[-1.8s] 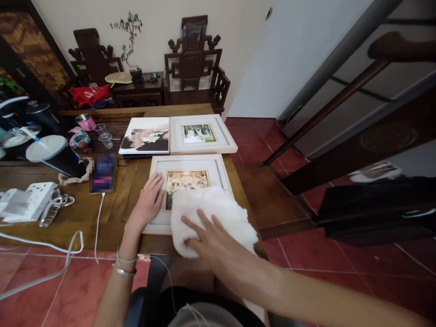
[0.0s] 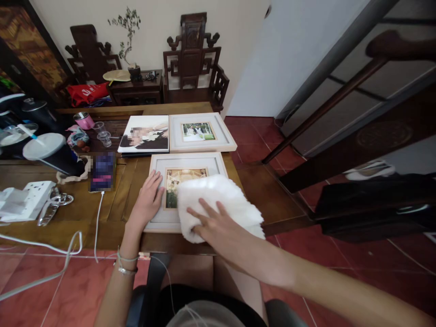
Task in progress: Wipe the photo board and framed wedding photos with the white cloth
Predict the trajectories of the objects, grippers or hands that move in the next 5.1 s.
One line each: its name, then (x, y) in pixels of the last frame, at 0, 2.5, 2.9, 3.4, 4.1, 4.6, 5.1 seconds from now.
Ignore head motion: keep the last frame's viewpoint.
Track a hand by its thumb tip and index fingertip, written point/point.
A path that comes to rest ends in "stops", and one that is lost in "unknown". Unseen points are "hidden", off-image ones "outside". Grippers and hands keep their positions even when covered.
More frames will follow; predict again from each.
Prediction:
white fluffy cloth: (218, 208) (226, 156) (243, 205) (229, 176) (219, 157) (227, 222) (212, 155)
right hand: (205, 232)/(190, 233) (221, 170)/(208, 174) (241, 229)/(218, 226) (221, 199)/(207, 196) (217, 175)/(201, 172) (232, 254)/(204, 245) (214, 176)/(197, 173)

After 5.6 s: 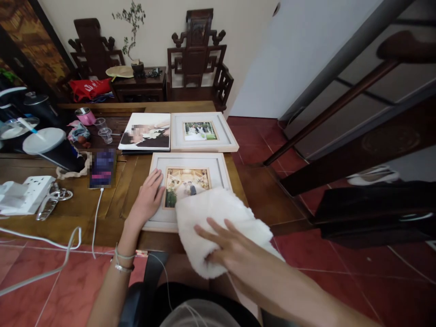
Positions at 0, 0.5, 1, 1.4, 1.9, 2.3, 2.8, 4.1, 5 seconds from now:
white fluffy cloth: (221, 229) (219, 160) (230, 215) (215, 165) (218, 210) (191, 161) (190, 191) (203, 156) (199, 163)
right hand: (226, 260)/(199, 260) (215, 182)/(200, 177) (226, 240)/(206, 240) (213, 183)/(196, 178) (219, 236)/(193, 229) (187, 178)/(172, 174) (183, 215)/(175, 217) (196, 174)/(185, 175) (197, 178)/(185, 180)

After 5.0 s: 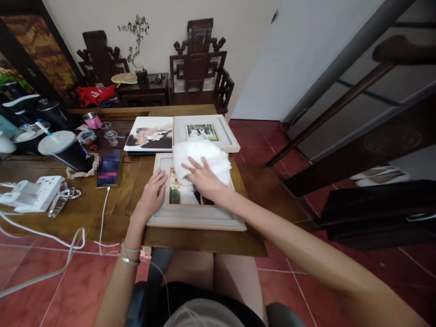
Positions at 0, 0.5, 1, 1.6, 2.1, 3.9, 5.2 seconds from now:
white fluffy cloth: (201, 163) (234, 196) (215, 177) (188, 167) (221, 206) hidden hidden
left hand: (166, 185)/(171, 176) (165, 185)/(171, 177) (166, 185)/(172, 177) (163, 180)/(165, 166) (165, 184)/(170, 174) (166, 185)/(171, 176) (165, 182)/(165, 167)
right hand: (199, 178)/(188, 180) (233, 219)/(213, 222) (208, 201)/(193, 197) (173, 185)/(166, 182) (208, 230)/(193, 232) unknown

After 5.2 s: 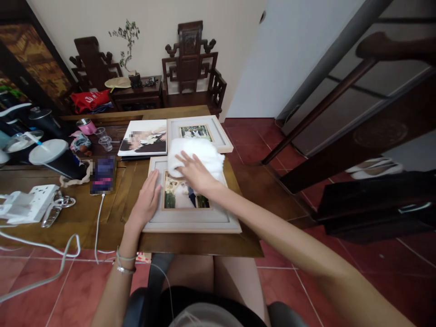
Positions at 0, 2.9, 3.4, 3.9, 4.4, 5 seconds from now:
white fluffy cloth: hidden hidden (232, 176) (242, 203) (242, 199) (209, 157)
left hand: (160, 186)/(160, 171) (162, 189)/(168, 182) (165, 190)/(168, 181) (164, 189)/(166, 179) stops

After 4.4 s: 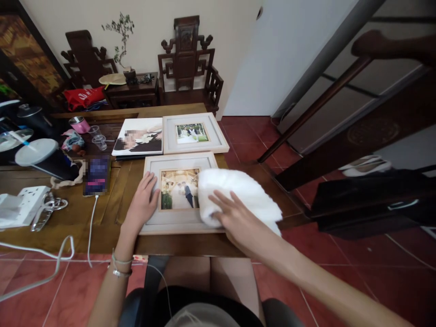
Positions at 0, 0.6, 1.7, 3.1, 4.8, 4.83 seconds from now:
white fluffy cloth: (237, 199) (204, 156) (201, 175) hidden (175, 158) (175, 158)
right hand: (229, 226)/(212, 223) (203, 174)/(191, 172) (195, 197)/(184, 196) unknown

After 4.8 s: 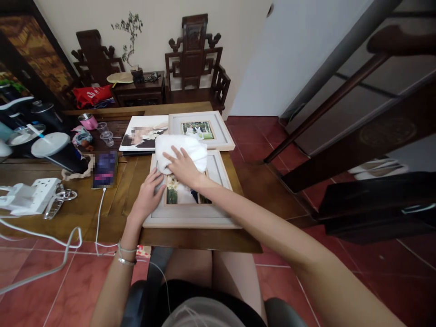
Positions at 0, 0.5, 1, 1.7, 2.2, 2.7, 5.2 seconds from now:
white fluffy cloth: (181, 154) (236, 163) (230, 180) (220, 208) (215, 170) hidden (232, 155)
left hand: (166, 185)/(168, 177) (165, 185)/(167, 176) (165, 185)/(167, 175) (166, 185)/(168, 174) (165, 185)/(168, 175) (160, 181)/(162, 165) (165, 185)/(171, 179)
right hand: (174, 167)/(170, 168) (233, 182)/(219, 184) unknown

